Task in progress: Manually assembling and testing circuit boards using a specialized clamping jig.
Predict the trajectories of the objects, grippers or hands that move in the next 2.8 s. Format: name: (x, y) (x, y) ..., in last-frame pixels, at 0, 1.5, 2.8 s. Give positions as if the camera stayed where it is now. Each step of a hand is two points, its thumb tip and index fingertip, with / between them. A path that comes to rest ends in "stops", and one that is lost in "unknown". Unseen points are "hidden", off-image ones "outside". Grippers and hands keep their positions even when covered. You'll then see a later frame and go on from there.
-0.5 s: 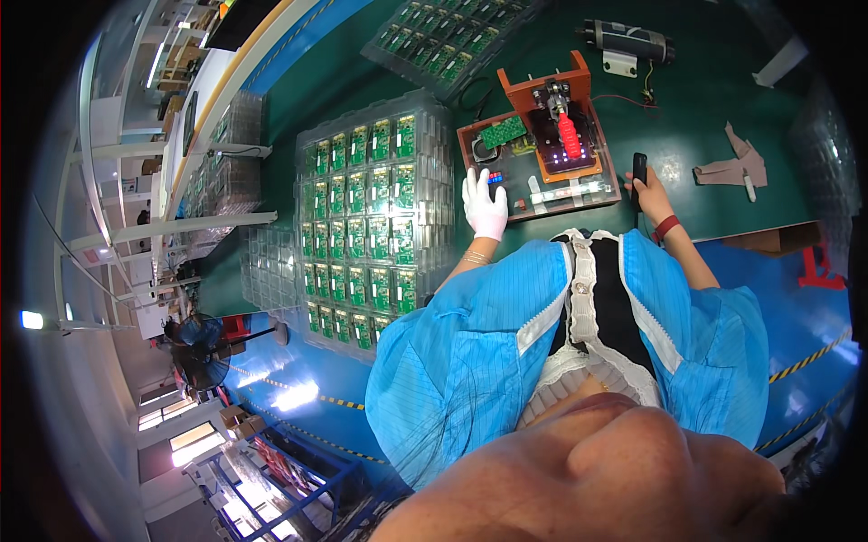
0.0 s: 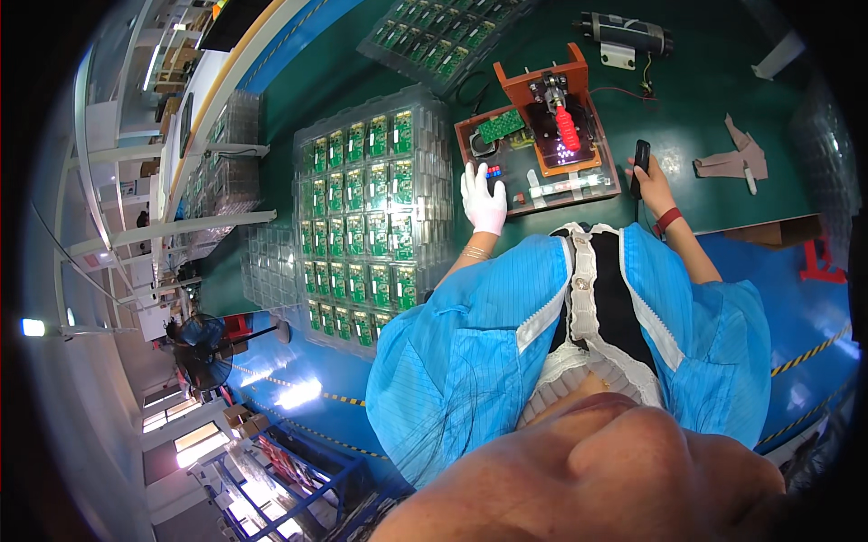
black handheld corded device: (642, 160) (644, 192) (644, 192)
right hand: (639, 170)/(636, 153) (588, 215)/(583, 194) (594, 214)/(592, 193)

